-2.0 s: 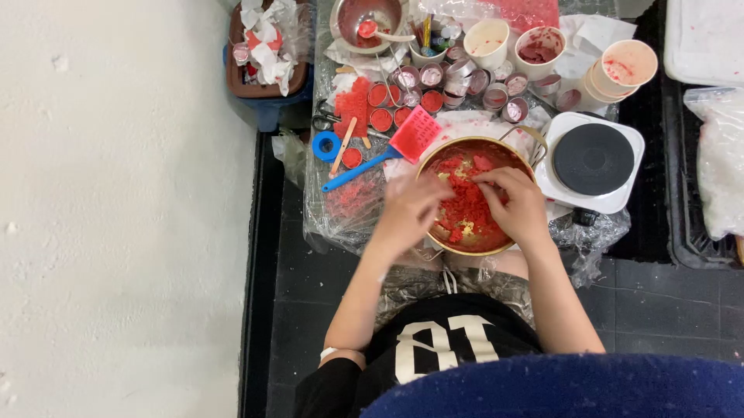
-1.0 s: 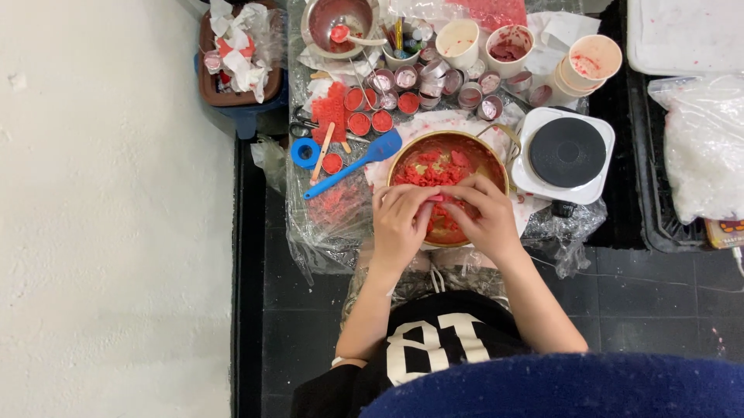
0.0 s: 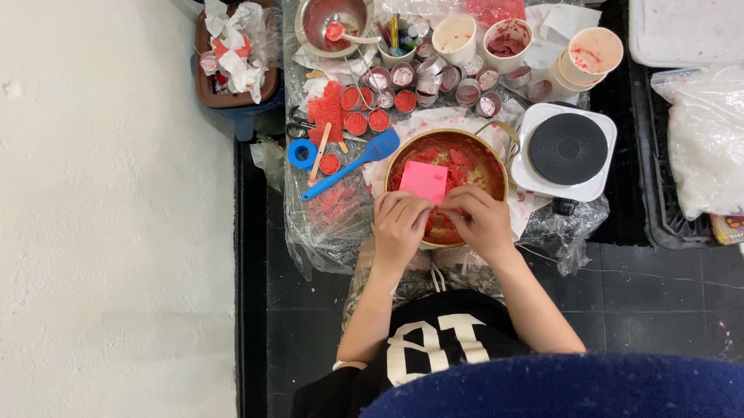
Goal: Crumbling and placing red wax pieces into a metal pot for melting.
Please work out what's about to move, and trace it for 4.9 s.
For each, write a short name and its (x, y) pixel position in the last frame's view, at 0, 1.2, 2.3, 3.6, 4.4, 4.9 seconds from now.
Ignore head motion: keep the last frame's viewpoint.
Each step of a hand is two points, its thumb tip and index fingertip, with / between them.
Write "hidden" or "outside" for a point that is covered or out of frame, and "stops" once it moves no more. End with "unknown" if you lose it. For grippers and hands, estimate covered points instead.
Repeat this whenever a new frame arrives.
pink square silicone mold: (423, 183) (415, 193) (427, 192) (429, 198) (434, 199) (435, 200)
left hand: (428, 205)/(427, 204) (428, 214)/(432, 211) (419, 200)/(397, 170) (432, 201)/(434, 201) (434, 207)/(437, 204) (434, 207)/(436, 209)
right hand: (445, 210)/(446, 203) (443, 210)/(437, 200) (455, 196)/(445, 198) (456, 193)/(452, 187) (448, 194)/(452, 181) (452, 190)/(455, 180)

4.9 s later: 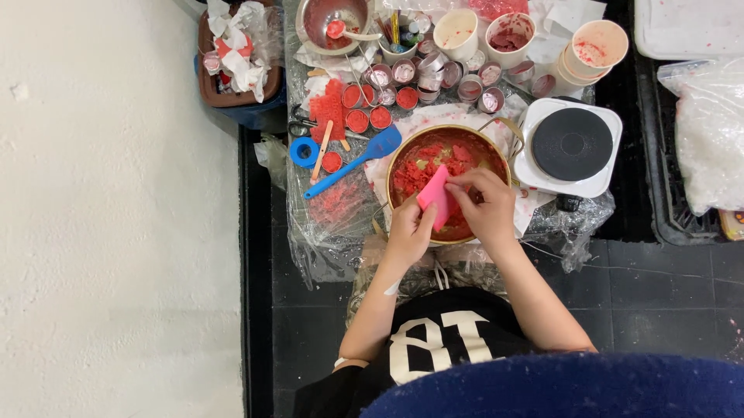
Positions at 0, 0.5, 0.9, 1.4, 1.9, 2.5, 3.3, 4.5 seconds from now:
left hand: (433, 204)/(435, 206) (428, 195)/(430, 185) (433, 199)/(431, 195) (426, 193)/(426, 182) (425, 194)/(427, 191) (427, 195)/(427, 185) (428, 191)/(423, 174) (438, 196)/(436, 178)
right hand: (451, 186)/(454, 176) (466, 175)/(471, 171) (451, 181)/(461, 163) (466, 180)/(466, 172) (454, 182)/(458, 180) (468, 173)/(468, 166) (450, 186)/(453, 181) (446, 187)/(450, 168)

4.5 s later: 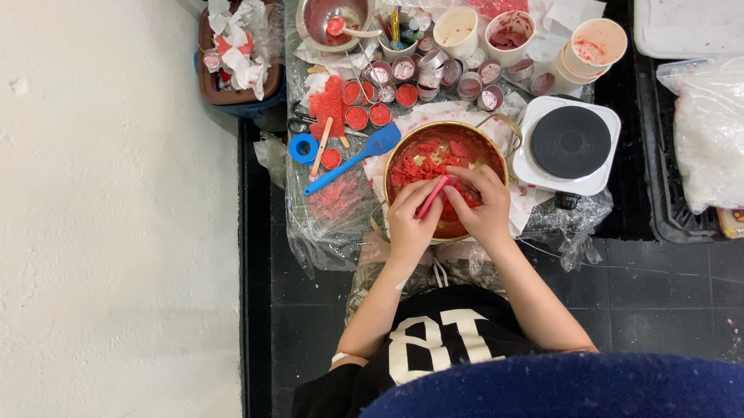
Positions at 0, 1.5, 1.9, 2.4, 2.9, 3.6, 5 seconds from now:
pink square silicone mold: (432, 197) (453, 170) (425, 184) (418, 193) (419, 191) (437, 213) (432, 191)
left hand: (440, 196)/(438, 178) (429, 189)/(419, 162) (410, 184)/(411, 169) (407, 186)/(408, 167) (406, 188)/(413, 170) (428, 193)/(431, 172) (420, 186)/(426, 166)
right hand: (448, 188)/(451, 168) (489, 172)/(488, 168) (458, 180)/(457, 176) (454, 185)/(457, 172) (446, 190)/(446, 182) (435, 192)/(437, 181) (451, 176)/(453, 166)

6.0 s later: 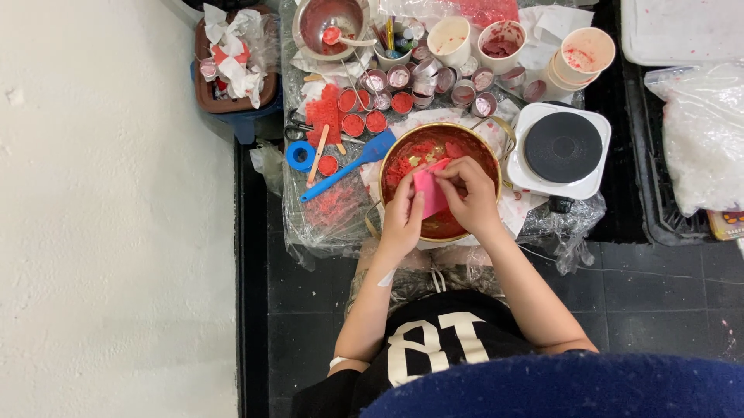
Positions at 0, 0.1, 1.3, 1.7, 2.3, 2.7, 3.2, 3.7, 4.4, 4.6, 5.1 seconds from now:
pink square silicone mold: (431, 189) (430, 187) (413, 179) (419, 183) (429, 192) (428, 193) (429, 192) (430, 197) (432, 194) (434, 190) (435, 196)
left hand: (422, 193)/(419, 171) (420, 193)/(417, 170) (398, 185)/(397, 163) (405, 186)/(402, 164) (418, 191)/(418, 175) (419, 191)/(419, 174) (419, 191)/(416, 169) (422, 194)/(415, 172) (431, 201)/(421, 166) stops
right hand: (441, 180)/(443, 175) (439, 180)/(442, 174) (459, 165)/(463, 162) (450, 172)/(450, 162) (445, 176)/(443, 172) (438, 185)/(436, 179) (444, 176)/(442, 170) (436, 186)/(432, 178) (440, 182)/(439, 173) (449, 170)/(446, 155) (449, 170)/(446, 165)

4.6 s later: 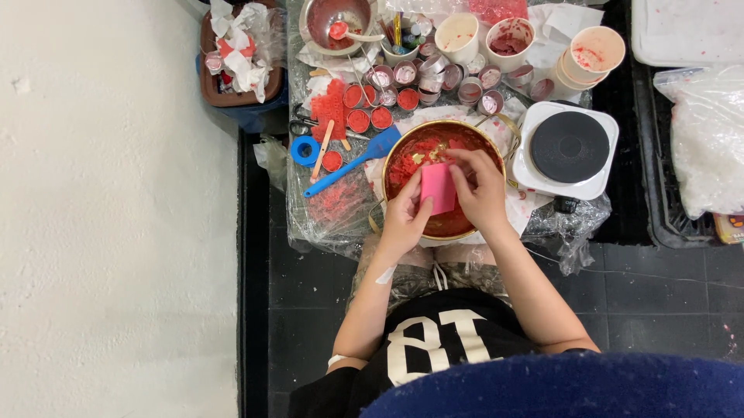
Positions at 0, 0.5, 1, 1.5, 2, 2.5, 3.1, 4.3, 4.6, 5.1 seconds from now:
left hand: (432, 200)/(421, 167) (433, 202)/(425, 166) (429, 195)/(425, 172) (434, 197)/(430, 178) (436, 195)/(420, 162) (424, 189)/(420, 169) (416, 191)/(417, 166) (419, 187)/(425, 175) (418, 186)/(423, 172) (424, 190)/(426, 174)
right hand: (453, 169)/(450, 154) (453, 169)/(449, 164) (439, 182)/(444, 167) (461, 166)/(452, 169) (459, 168)/(447, 153) (466, 162)/(451, 155) (459, 165)/(455, 146) (459, 164)/(457, 147) (461, 159)/(459, 145) (460, 158)/(458, 144)

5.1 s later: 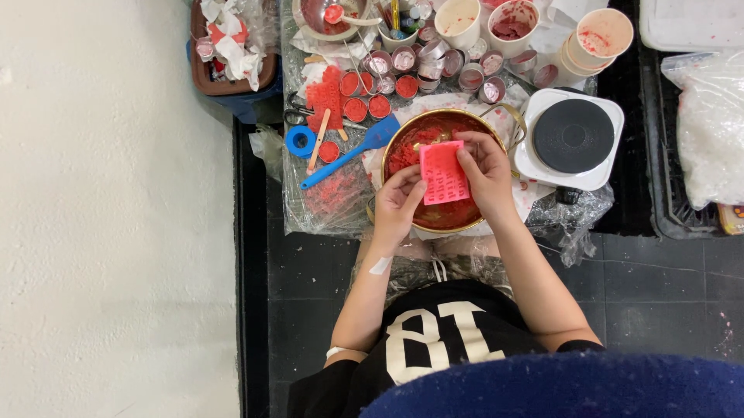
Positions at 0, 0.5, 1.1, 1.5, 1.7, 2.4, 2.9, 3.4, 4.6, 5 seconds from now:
pink square silicone mold: (444, 172) (444, 173) (438, 176) (433, 179) (430, 180) (430, 180) (435, 176) (431, 178) (421, 173) (411, 169)
left hand: (423, 184)/(425, 167) (424, 185)/(424, 168) (424, 187)/(421, 172) (418, 191)/(416, 173) (414, 192)/(415, 176) (415, 191)/(415, 175) (420, 188)/(417, 174) (422, 184)/(421, 172) (419, 180)/(412, 163) (399, 173)/(396, 142)
right hand: (461, 150)/(458, 136) (459, 151)/(456, 136) (457, 159)/(458, 143) (452, 167)/(454, 149) (451, 171)/(454, 155) (449, 169)/(453, 154) (455, 165)/(460, 149) (455, 170)/(458, 155) (450, 170)/(449, 163) (431, 198)/(432, 192)

